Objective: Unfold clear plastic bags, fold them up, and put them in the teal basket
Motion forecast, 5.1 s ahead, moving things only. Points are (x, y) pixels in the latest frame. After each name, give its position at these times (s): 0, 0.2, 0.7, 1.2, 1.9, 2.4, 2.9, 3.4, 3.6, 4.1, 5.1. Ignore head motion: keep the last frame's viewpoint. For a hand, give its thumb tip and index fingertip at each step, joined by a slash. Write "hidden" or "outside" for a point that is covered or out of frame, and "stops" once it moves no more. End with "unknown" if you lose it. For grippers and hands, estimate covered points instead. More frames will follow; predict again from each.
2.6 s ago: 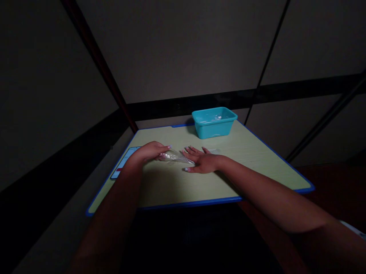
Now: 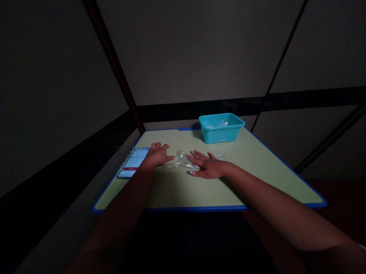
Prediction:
left hand: (175, 156)/(169, 147) (177, 148)/(175, 144) (184, 153)/(182, 152) (184, 156)/(176, 159) (180, 153)/(175, 155) (179, 142)/(176, 144) (178, 170)/(173, 168) (169, 169)/(166, 168) (171, 167)/(167, 166) (175, 137)/(173, 146) (206, 167)/(204, 148)

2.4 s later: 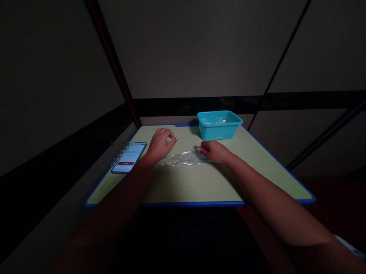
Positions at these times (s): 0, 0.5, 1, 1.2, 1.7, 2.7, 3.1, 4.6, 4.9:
clear plastic bag: (188, 158) (189, 159) (187, 158) (186, 159) (194, 157) (192, 154) (197, 157) (195, 157) (195, 159)
left hand: (176, 138)/(174, 140) (174, 167)/(170, 164) (165, 165)/(162, 164) (168, 163)/(163, 162) (172, 133)/(170, 142) (203, 163)/(201, 144) (191, 155)/(192, 145) (184, 153)/(183, 153) (184, 154)/(182, 154)
right hand: (198, 149)/(202, 154) (196, 155)/(202, 159) (196, 160)/(203, 160) (196, 159)/(202, 159) (182, 173)/(176, 160) (196, 154)/(193, 144) (210, 144)/(214, 146) (212, 149)/(211, 151) (208, 150)/(211, 150)

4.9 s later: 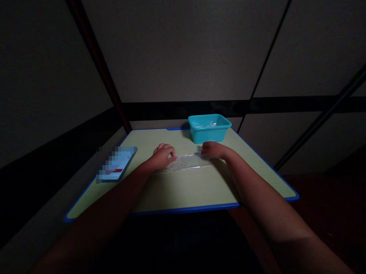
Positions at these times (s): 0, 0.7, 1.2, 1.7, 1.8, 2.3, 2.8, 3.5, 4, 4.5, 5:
left hand: (176, 158)/(174, 158) (176, 158)/(173, 159) (177, 156)/(174, 156) (184, 163)/(184, 150) (184, 163)/(183, 150) (187, 167)/(183, 151) (166, 140)/(166, 142) (168, 153)/(161, 157) (166, 151)/(161, 157) (167, 159)/(159, 161) (165, 140)/(163, 156)
right hand: (200, 152)/(203, 152) (205, 154)/(206, 154) (204, 146)/(207, 147) (187, 156)/(184, 144) (188, 156)/(185, 145) (188, 166)/(189, 148) (183, 167)/(180, 149) (173, 182)/(167, 166) (177, 171)/(172, 157) stops

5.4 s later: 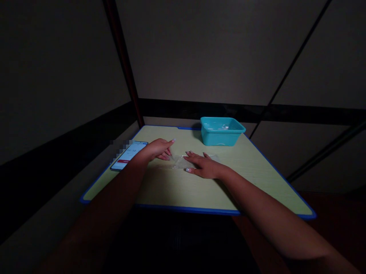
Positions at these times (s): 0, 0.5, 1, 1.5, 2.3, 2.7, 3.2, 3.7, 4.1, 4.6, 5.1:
left hand: (175, 141)/(172, 151) (171, 150)/(174, 148) (175, 156)/(176, 154) (172, 156)/(172, 152) (169, 152)/(171, 152) (171, 154)/(169, 155) (172, 154)/(167, 159) (172, 135)/(169, 139) (176, 153)/(171, 151) (177, 155)/(173, 155) (175, 154)/(169, 159)

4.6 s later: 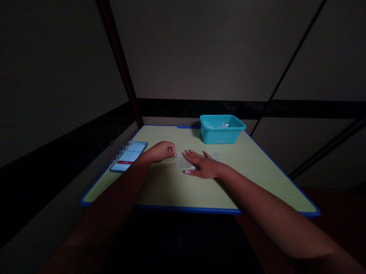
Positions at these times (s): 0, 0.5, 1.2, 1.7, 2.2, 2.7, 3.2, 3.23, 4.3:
left hand: (176, 155)/(172, 155) (174, 154)/(169, 159) (171, 141)/(167, 142) (201, 163)/(193, 149) unknown

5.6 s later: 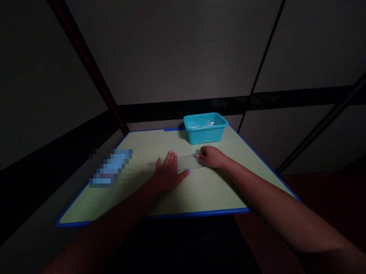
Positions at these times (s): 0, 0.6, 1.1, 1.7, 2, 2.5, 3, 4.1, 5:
clear plastic bag: (183, 163) (181, 163) (181, 160) (172, 158) (172, 163) (167, 163) (164, 165) (159, 164) (156, 165)
left hand: (188, 170)/(177, 155) (188, 169)/(177, 155) (193, 172)/(178, 154) (192, 170)/(179, 153) (175, 178)/(175, 160) (152, 142)/(161, 155) (154, 144)/(158, 155) (155, 159)/(152, 160) (153, 160)/(150, 161)
right hand: (197, 155)/(202, 158) (197, 152)/(196, 146) (185, 143)/(185, 137) (165, 145)/(161, 140) (166, 146)/(162, 140) (157, 154)/(152, 149) (156, 147)/(150, 144) (167, 179)/(166, 157) (165, 182)/(162, 167)

